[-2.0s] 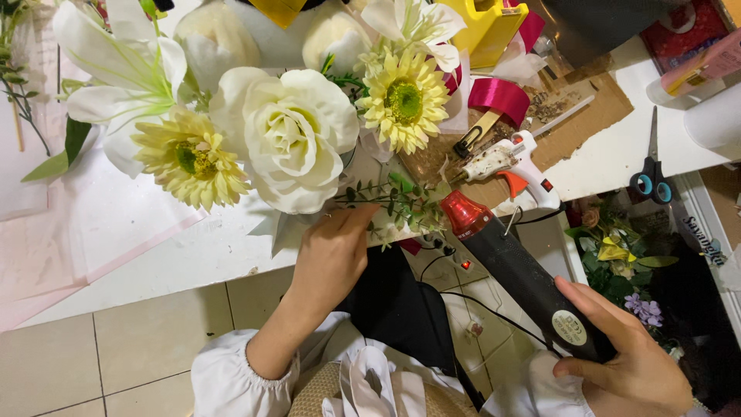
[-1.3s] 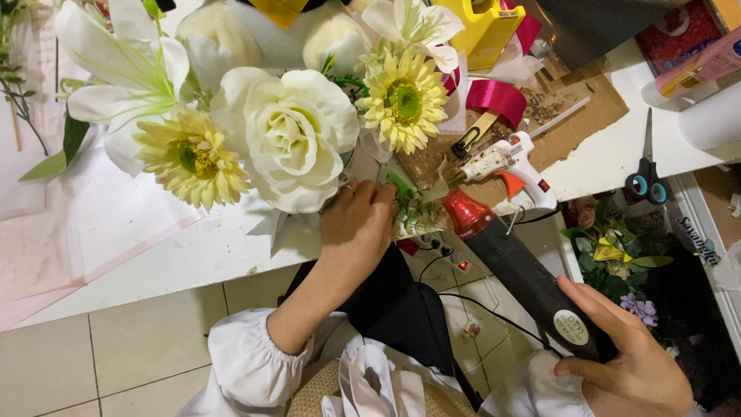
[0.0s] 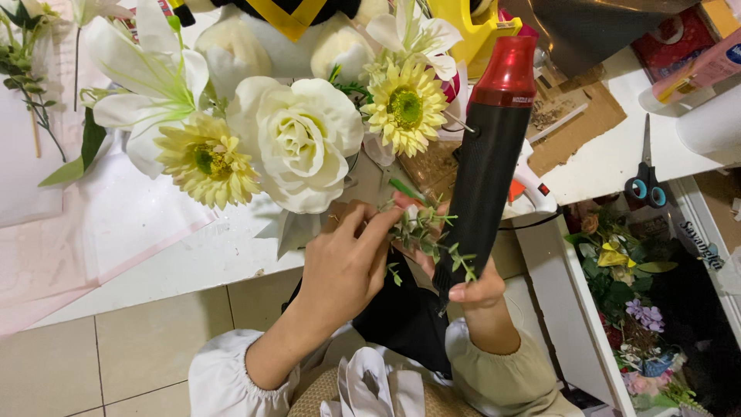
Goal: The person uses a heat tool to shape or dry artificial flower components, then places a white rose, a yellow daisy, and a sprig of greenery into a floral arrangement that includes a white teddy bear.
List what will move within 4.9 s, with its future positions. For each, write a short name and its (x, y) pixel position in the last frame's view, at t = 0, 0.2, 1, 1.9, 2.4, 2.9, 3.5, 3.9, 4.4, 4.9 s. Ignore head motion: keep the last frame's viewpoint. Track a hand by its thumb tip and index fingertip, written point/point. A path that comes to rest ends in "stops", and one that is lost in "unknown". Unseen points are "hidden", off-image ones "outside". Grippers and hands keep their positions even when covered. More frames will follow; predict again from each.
black heat gun with red nozzle: (486, 168) (505, 157) (519, 192) (476, 239) (471, 224) (484, 225) (502, 231) (503, 231) (519, 223) (506, 221)
artificial greenery sprig: (419, 232) (413, 242) (369, 298) (389, 286) (384, 280) (385, 281) (390, 277) (392, 278) (404, 287) (404, 284)
left hand: (381, 233)/(400, 217) (370, 248)/(382, 233) (332, 286)/(358, 274) (392, 296)/(378, 304) (373, 267)/(371, 287) (357, 272)/(374, 254) (341, 268)/(353, 288) (369, 280)/(360, 280) (378, 299)/(378, 278) (370, 282)/(376, 276)
right hand: (445, 309)/(445, 211) (454, 280)/(448, 198) (465, 318)/(470, 228) (440, 353)/(411, 274) (445, 343)/(428, 257) (442, 336)/(431, 264) (461, 349)/(455, 263) (460, 349)/(454, 265) (479, 353)/(464, 262) (469, 339)/(459, 254)

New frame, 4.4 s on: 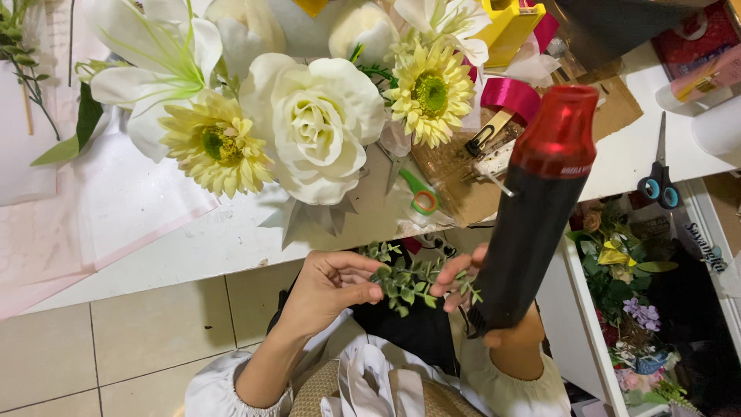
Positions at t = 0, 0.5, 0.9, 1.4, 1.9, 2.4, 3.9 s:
black heat gun with red nozzle: (535, 218) (522, 215) (514, 209) (518, 211) (523, 212) (537, 232) (544, 231)
artificial greenery sprig: (412, 279) (412, 276) (405, 272) (409, 259) (410, 260) (415, 289) (406, 290)
left hand: (384, 291)/(384, 269) (377, 274)/(383, 267) (366, 261)/(378, 253) (367, 259)/(370, 246) (347, 256)/(356, 256) (367, 262)/(377, 269) (344, 261)/(340, 284)
right hand: (488, 349)/(476, 256) (479, 334)/(471, 248) (478, 339)/(467, 246) (478, 333)/(470, 244) (479, 335)/(472, 247) (492, 355)/(474, 268) (495, 351)/(484, 266)

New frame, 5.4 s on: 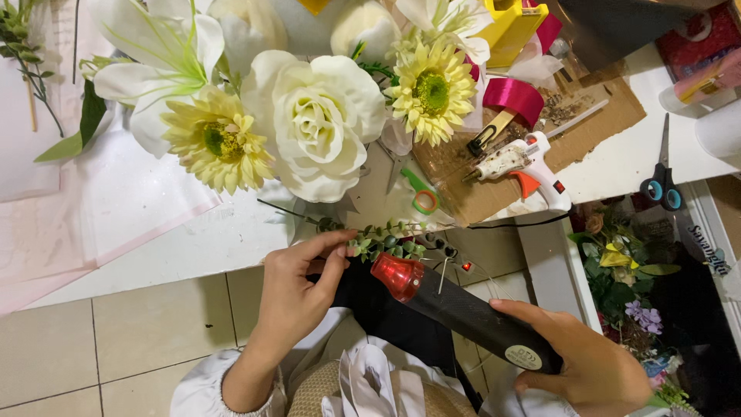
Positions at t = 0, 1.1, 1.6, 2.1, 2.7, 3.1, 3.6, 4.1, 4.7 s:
black heat gun with red nozzle: (465, 317) (479, 271) (451, 241) (445, 239) (443, 240) (423, 254) (487, 245) (482, 267) (478, 264)
artificial greenery sprig: (376, 239) (368, 240) (355, 260) (364, 308) (376, 323) (362, 308) (413, 307) (409, 303) (407, 317)
left hand: (340, 250)/(355, 236) (317, 245)/(333, 240) (303, 253)/(326, 252) (329, 290)/(359, 292) (356, 300)/(380, 301) (337, 285)/(355, 284) (382, 294)/(359, 268) (411, 325)/(404, 308) (395, 311)/(393, 310)
right hand: (514, 383)/(492, 305) (487, 358)/(484, 287) (403, 321)/(421, 246) (403, 331)/(412, 263) (415, 344)/(417, 267) (413, 352)/(380, 306) (480, 362)/(451, 282) (500, 383)/(456, 308) (495, 389)/(447, 301)

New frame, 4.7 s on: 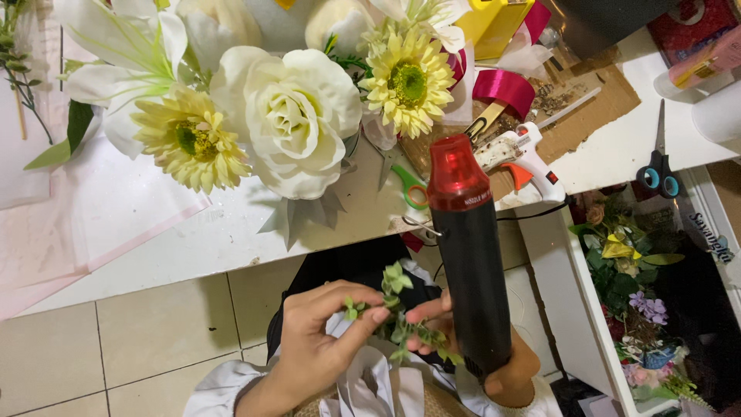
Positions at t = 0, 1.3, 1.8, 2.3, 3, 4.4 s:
black heat gun with red nozzle: (470, 257) (461, 235) (453, 239) (467, 228) (489, 330) (479, 324)
artificial greenery sprig: (398, 313) (391, 305) (387, 302) (393, 292) (366, 266) (365, 262)
left hand: (385, 307)/(384, 306) (385, 288)/(365, 275) (382, 279)/(350, 278) (372, 271)/(359, 236) (355, 267)/(341, 229) (352, 269)/(338, 230)
right hand: (488, 382)/(439, 296) (479, 346)/(438, 271) (471, 345)/(432, 272) (473, 334)/(443, 261) (537, 391)/(515, 313) (530, 388)/(507, 307)

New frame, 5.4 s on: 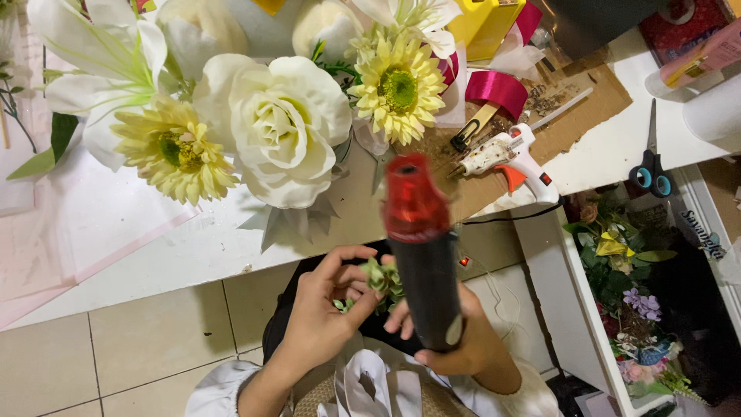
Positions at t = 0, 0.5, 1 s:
black heat gun with red nozzle: (423, 257) (453, 236) (430, 279)
artificial greenery sprig: (380, 283) (391, 291) (378, 303)
left hand: (375, 292)/(373, 257) (364, 306)/(374, 277) (343, 278)/(355, 287)
right hand: (412, 352)/(402, 265) (431, 344)/(418, 297) (438, 371)/(415, 331)

